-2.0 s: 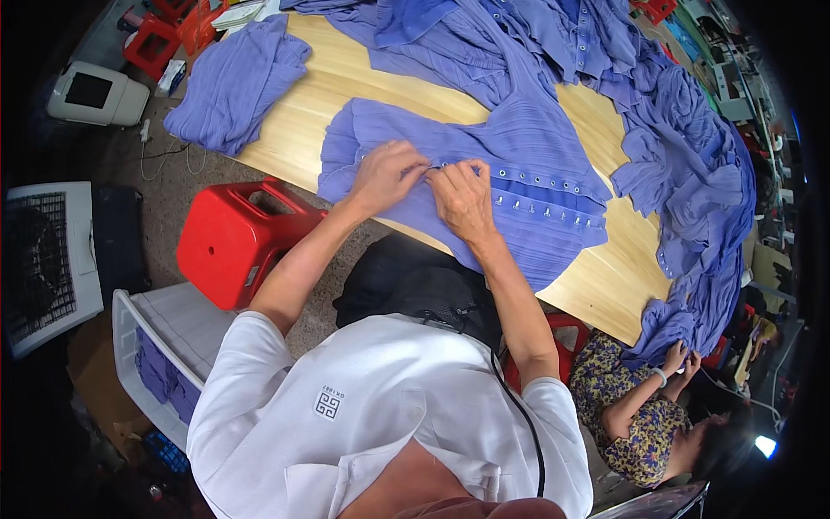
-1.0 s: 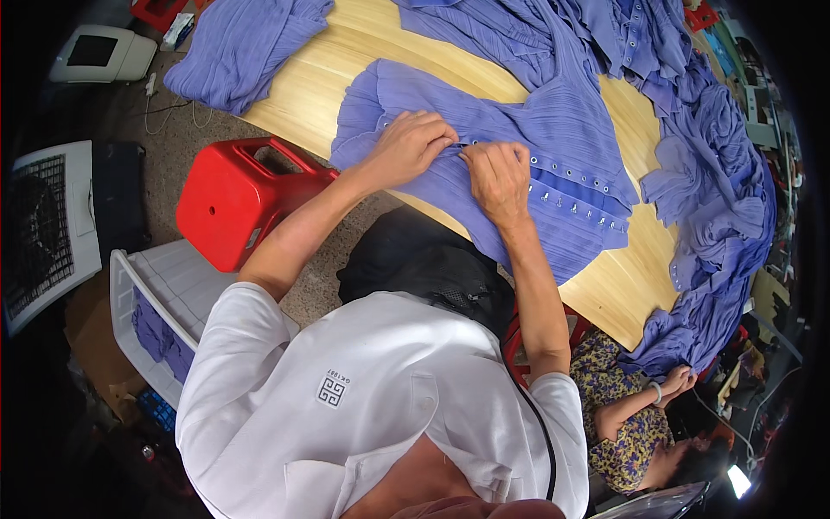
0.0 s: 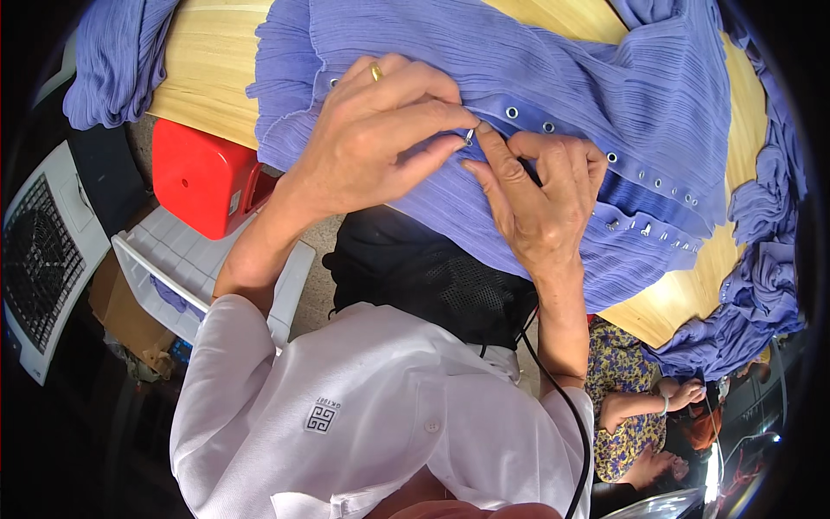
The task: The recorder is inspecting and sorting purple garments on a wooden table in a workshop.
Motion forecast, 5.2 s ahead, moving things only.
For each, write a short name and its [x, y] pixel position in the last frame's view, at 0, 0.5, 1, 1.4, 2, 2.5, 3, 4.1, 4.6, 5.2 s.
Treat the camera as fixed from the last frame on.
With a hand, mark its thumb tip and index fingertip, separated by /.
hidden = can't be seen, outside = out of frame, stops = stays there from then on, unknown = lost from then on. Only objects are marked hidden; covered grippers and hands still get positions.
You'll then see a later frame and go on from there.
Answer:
purple ribbed top with hook-and-eye front: [545, 127] [542, 124] [543, 116] [539, 112] [542, 106] [534, 100] [535, 105] [552, 137] [559, 128] [569, 124]
left hand: [443, 143]/[464, 120] [453, 144]/[465, 124] [447, 131]/[468, 115] [449, 132]/[464, 117] [448, 116]/[465, 103] [442, 95]/[464, 86] [459, 111]/[463, 106] [451, 128]/[464, 113] [466, 99]/[479, 90] [467, 80]/[470, 76]
right hand: [475, 170]/[481, 136] [481, 165]/[486, 144] [481, 150]/[491, 134] [484, 146]/[481, 131] [480, 136]/[483, 123] [479, 126]/[489, 115] [474, 119]/[488, 109] [489, 160]/[504, 127] [496, 127]/[494, 103] [482, 126]/[475, 106]

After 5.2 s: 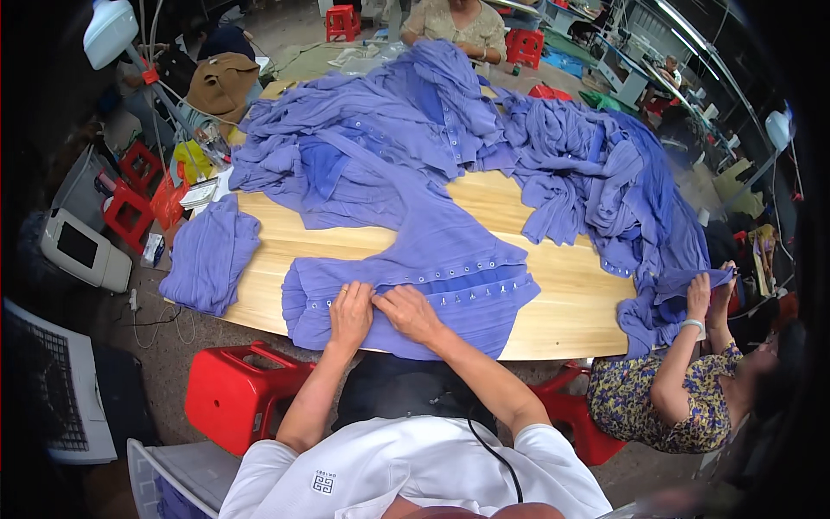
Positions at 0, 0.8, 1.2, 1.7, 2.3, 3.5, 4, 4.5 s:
left hand: [370, 292]/[369, 289] [371, 297]/[373, 293] [376, 310]/[380, 294] [388, 292]/[390, 289] [386, 292]/[388, 289] [389, 309]/[396, 291] [404, 295]/[404, 284] [398, 283]/[398, 279]
right hand: [384, 309]/[377, 301] [384, 297]/[386, 295] [402, 304]/[400, 293] [401, 305]/[399, 299] [401, 295]/[402, 293] [414, 302]/[412, 294] [423, 306]/[412, 294] [408, 291]/[411, 288]

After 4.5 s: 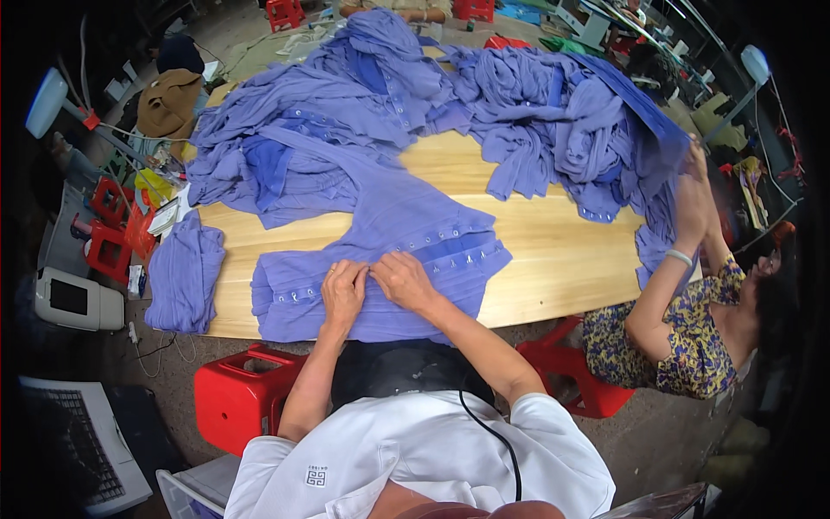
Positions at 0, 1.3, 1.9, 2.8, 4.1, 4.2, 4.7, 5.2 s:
left hand: [365, 269]/[364, 265] [368, 271]/[369, 264] [366, 263]/[365, 258] [366, 271]/[369, 266] [406, 267]/[407, 261] [406, 269]/[409, 262] [407, 267]/[408, 263] [404, 277]/[410, 269]
right hand: [375, 276]/[378, 272] [380, 284]/[383, 281] [375, 273]/[380, 271] [387, 274]/[390, 274] [422, 273]/[418, 266] [423, 273]/[419, 267] stops

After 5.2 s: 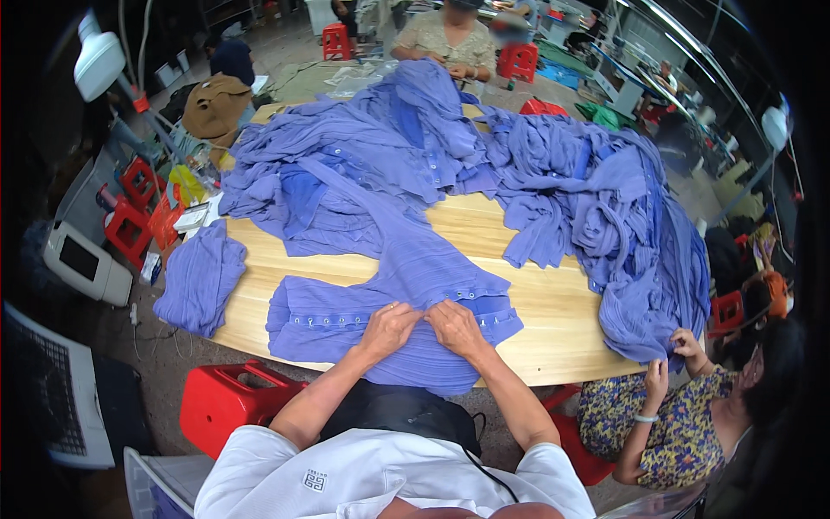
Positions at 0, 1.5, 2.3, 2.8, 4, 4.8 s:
left hand: [411, 320]/[418, 313] [427, 314]/[431, 307] [443, 313]/[442, 309] [421, 312]/[426, 307] [445, 308]/[448, 302] [446, 325]/[453, 314]
right hand: [429, 319]/[431, 318] [438, 328]/[440, 316] [453, 311]/[453, 311] [439, 311]/[438, 309] [458, 315]/[456, 313] [461, 325]/[457, 316]

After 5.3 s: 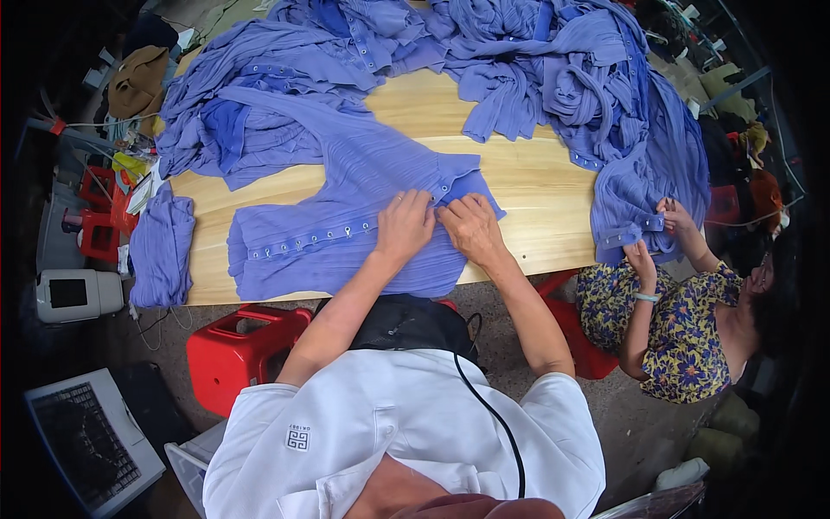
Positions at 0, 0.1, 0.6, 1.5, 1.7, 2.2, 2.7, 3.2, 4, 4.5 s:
left hand: [428, 209]/[426, 203] [426, 209]/[427, 201] [430, 208]/[433, 200] [448, 205]/[446, 200] [450, 203]/[452, 199] [448, 204]/[453, 198] [453, 213]/[455, 205] [463, 197]/[461, 194] stops
right hand: [445, 222]/[442, 213] [444, 220]/[442, 213] [443, 206]/[445, 205] [463, 209]/[463, 204] [463, 204]/[465, 199] [468, 209]/[464, 200] [472, 212]/[471, 207] [478, 207]/[478, 199] [475, 199]/[476, 197] [476, 199]/[478, 193]

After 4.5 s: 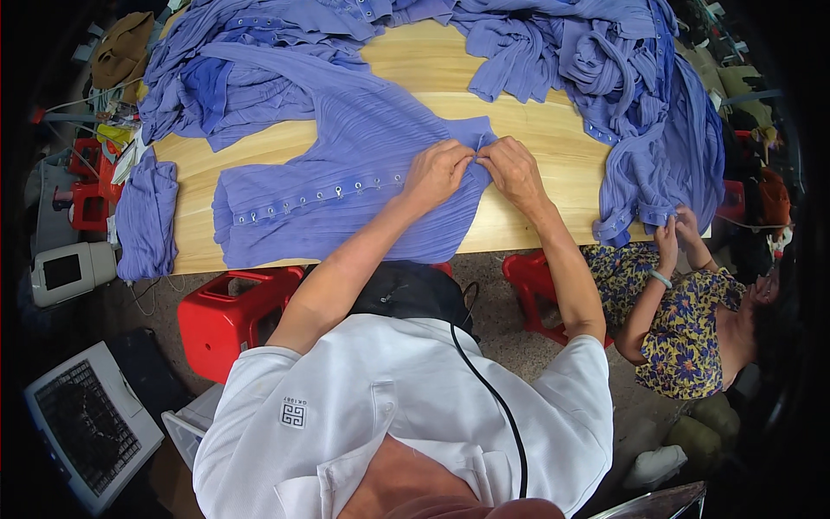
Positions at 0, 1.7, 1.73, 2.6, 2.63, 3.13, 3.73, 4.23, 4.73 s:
purple ribbed top with hook-and-eye front: [359, 182] [362, 181] [361, 182] [363, 183] [362, 182] [352, 181] [375, 166] [372, 173] [368, 173]
left hand: [469, 160]/[471, 155] [487, 157]/[489, 154] [487, 156]/[489, 153] [277, 192]/[254, 189] [260, 197]/[236, 198] [230, 201]/[229, 206] [255, 174]/[248, 180] [249, 191]/[242, 198] [348, 193]/[336, 159]
right hand: [481, 161]/[484, 156] [500, 159]/[501, 152] [501, 160]/[501, 153] [468, 131]/[493, 109] [467, 129]/[496, 108] [477, 127]/[485, 127] [528, 123]/[538, 122] [488, 119]/[505, 118] [482, 115]/[501, 100]

